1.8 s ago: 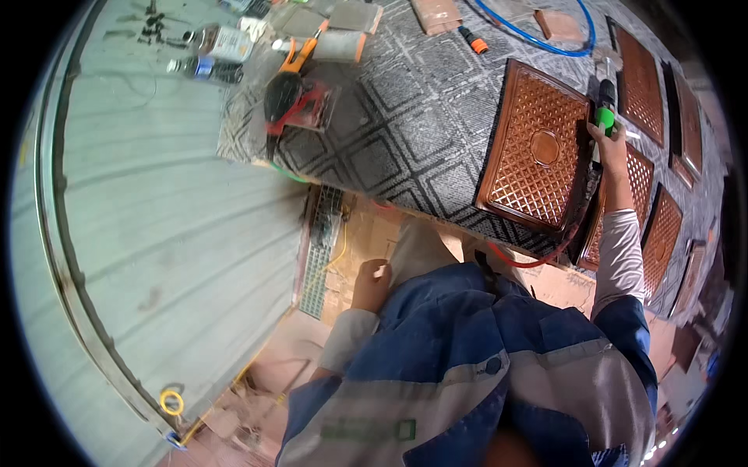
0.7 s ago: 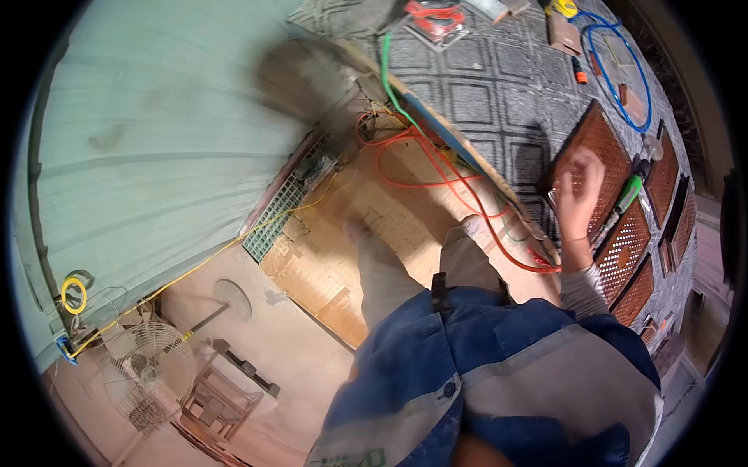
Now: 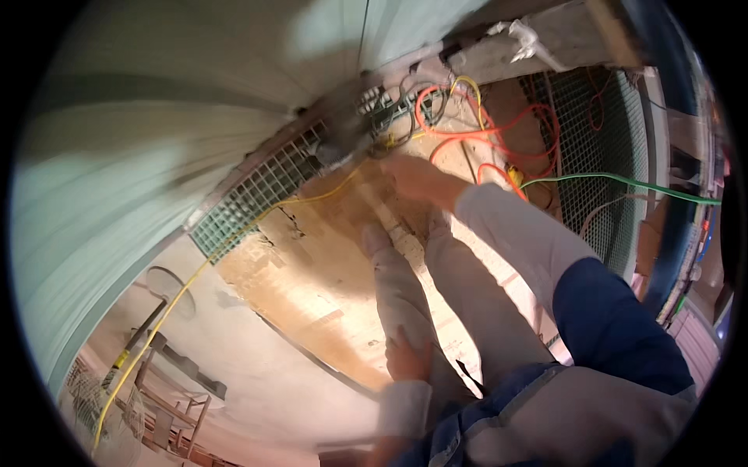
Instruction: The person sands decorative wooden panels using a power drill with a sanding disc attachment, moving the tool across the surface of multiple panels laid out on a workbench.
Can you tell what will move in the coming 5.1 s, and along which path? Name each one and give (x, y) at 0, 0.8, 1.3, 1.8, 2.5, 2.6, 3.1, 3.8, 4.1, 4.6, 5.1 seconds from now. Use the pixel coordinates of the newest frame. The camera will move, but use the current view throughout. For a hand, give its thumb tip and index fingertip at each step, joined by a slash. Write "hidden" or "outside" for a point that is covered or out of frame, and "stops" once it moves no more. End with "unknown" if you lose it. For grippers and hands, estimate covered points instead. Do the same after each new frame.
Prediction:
green and black drill with sanding wheel: (674, 299) (674, 299) (674, 299) (674, 299) (674, 299) (674, 299) (674, 299) (674, 299) (674, 299) (675, 298) (661, 277)
teal electric sheet sander: (345, 138) (317, 192) (568, 361) hidden (710, 262) (710, 258) (711, 242) (710, 248) (712, 246) (717, 264) (719, 278)
left hand: (429, 341)/(395, 327) (421, 340)/(391, 328) (462, 351)/(450, 326) (434, 399)/(421, 401) (697, 281)/(690, 250) (711, 273)/(704, 235) (705, 262)/(706, 225) (702, 264)/(706, 238) (702, 263)/(706, 236) (703, 280)/(718, 257) (656, 344)/(657, 337)
right hand: (388, 178)/(379, 170) (333, 214)/(341, 215) (544, 410)/(533, 406) unknown

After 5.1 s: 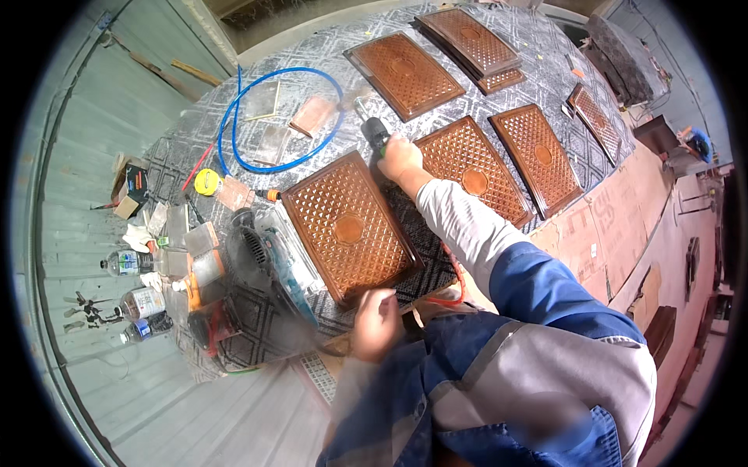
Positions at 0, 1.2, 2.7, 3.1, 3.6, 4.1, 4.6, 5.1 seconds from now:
green and black drill with sanding wheel: (392, 152) (350, 263) (340, 239) (334, 251) (364, 228) (360, 230) (357, 233) (361, 259)
left hand: (394, 299)/(391, 291) (386, 298)/(383, 292) (390, 279)/(390, 288) (386, 288)/(389, 298) (402, 275)/(403, 287) (402, 274)/(403, 289) (399, 275)/(401, 289) (401, 303)/(401, 318)
right hand: (380, 162)/(396, 143) (350, 285)/(344, 252) (337, 257)/(340, 241) (332, 270)/(338, 251) (356, 250)/(359, 233) (351, 253)/(356, 233) (346, 260)/(350, 235) (354, 280)/(358, 259)

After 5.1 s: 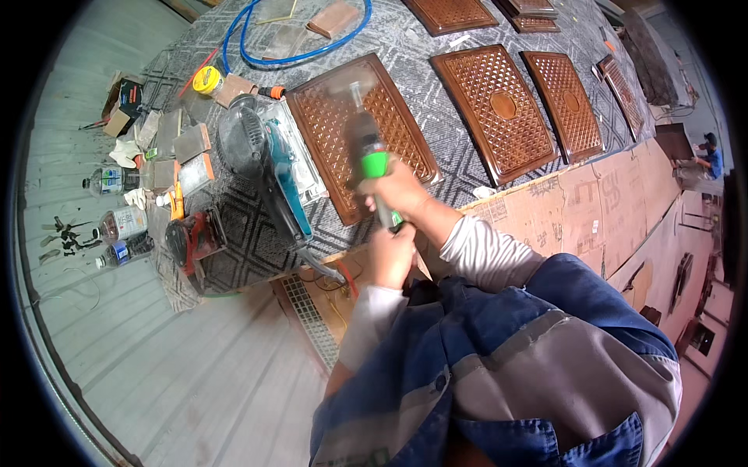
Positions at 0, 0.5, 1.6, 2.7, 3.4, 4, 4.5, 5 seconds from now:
green and black drill with sanding wheel: (374, 163) (381, 157) (381, 140) (409, 113) (402, 137) (413, 154) (401, 163) (412, 144)
left hand: (412, 222)/(410, 240) (420, 217)/(420, 237) (466, 192)/(456, 183) (347, 211)/(326, 199) stops
right hand: (361, 189)/(368, 167) (363, 185)/(369, 165) (389, 158)/(385, 137) (418, 142)/(413, 121) (409, 155)/(407, 137) (429, 160)/(419, 140) (410, 174)/(411, 148) (425, 168)/(420, 145)

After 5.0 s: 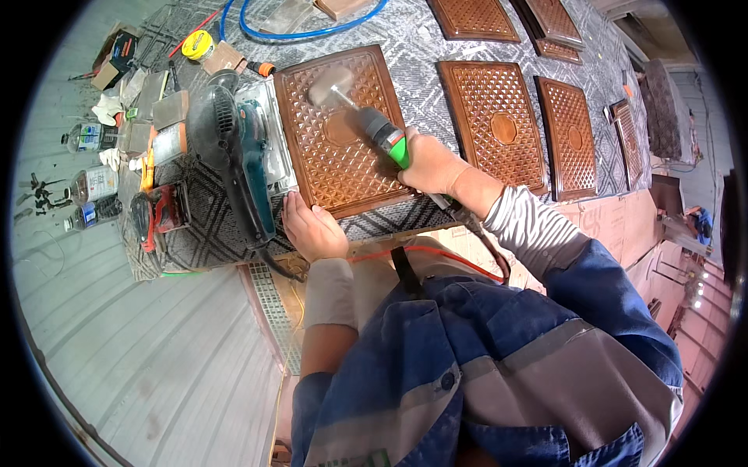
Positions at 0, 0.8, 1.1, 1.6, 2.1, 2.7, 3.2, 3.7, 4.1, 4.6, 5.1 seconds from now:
green and black drill with sanding wheel: (399, 149) (427, 123) (424, 130) (432, 138) (432, 171) (436, 165) (435, 191) (434, 181) (428, 207) (408, 232) (405, 216)
left hand: (317, 207)/(298, 191) (316, 206)/(298, 189) (315, 208)/(296, 192) (316, 207)/(297, 192) (315, 206)/(296, 191) (315, 205)/(294, 191) (313, 205)/(293, 191) (313, 205)/(294, 192) (313, 204)/(295, 191) (308, 214)/(297, 197) (317, 227)/(303, 206)
right hand: (407, 177)/(407, 151) (428, 150)/(431, 130) (425, 160)/(428, 138) (440, 162)/(440, 139) (443, 183)/(441, 159) (447, 183)/(444, 159) (451, 202)/(443, 177) (445, 206)/(442, 182) (436, 227)/(438, 201) (425, 243)/(423, 214) (407, 248)/(413, 216)

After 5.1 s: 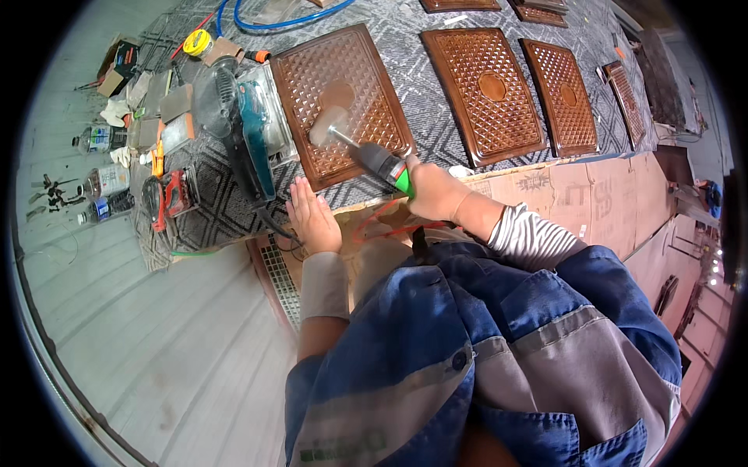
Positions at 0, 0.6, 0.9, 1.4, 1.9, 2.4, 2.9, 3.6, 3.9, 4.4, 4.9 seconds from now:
green and black drill with sanding wheel: (402, 177) (380, 145) (362, 135) (358, 106) (342, 82) (344, 103) (345, 106) (382, 98) (374, 102) (378, 81) (377, 96)
carved brown wooden panel: (338, 99) (337, 99) (337, 99) (336, 101) (335, 104) (337, 110) (338, 109) (341, 107) (363, 98) stops
right hand: (407, 209)/(411, 178) (393, 164)/(395, 140) (376, 153)/(377, 129) (364, 123)/(371, 104) (346, 100)/(356, 80) (351, 119)/(359, 99) (352, 121)/(361, 98) (383, 119)/(392, 97) (374, 122)/(388, 95) (380, 100)/(390, 80) (384, 112)/(389, 91)

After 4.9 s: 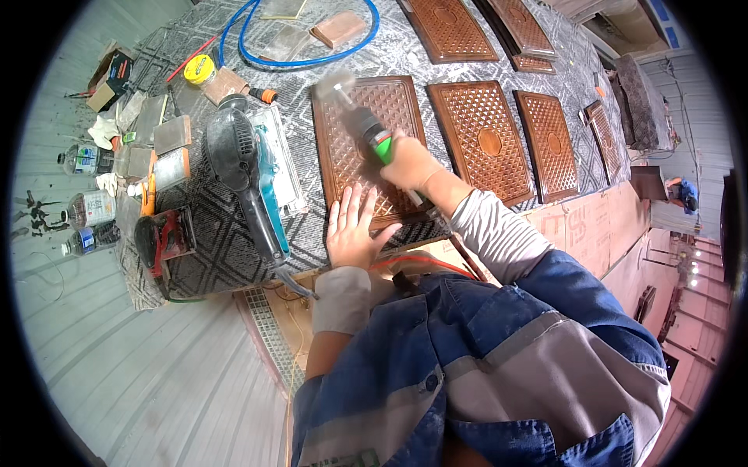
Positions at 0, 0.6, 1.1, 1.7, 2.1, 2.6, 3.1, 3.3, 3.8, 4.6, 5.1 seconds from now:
green and black drill with sanding wheel: (383, 148) (387, 154) (382, 183) (389, 188) (407, 163) (410, 167) (393, 220) (404, 206) (394, 231) (410, 223) (412, 231)
left hand: (397, 225)/(373, 190) (395, 225)/(370, 190) (394, 225)/(368, 190) (393, 226)/(368, 188) (393, 224)/(368, 188) (394, 225)/(369, 188) (368, 230)/(356, 213) (369, 230)/(356, 213) (367, 231)/(349, 223) (344, 234)/(323, 233) (342, 233)/(321, 232)
right hand: (390, 166)/(394, 143) (394, 174)/(400, 150) (395, 198)/(401, 173) (402, 205)/(405, 181) (415, 182)/(422, 158) (417, 188)/(421, 164) (408, 234)/(409, 209) (416, 226)/(419, 201) (408, 248)/(408, 221) (416, 242)/(423, 217) (416, 250)/(424, 224)

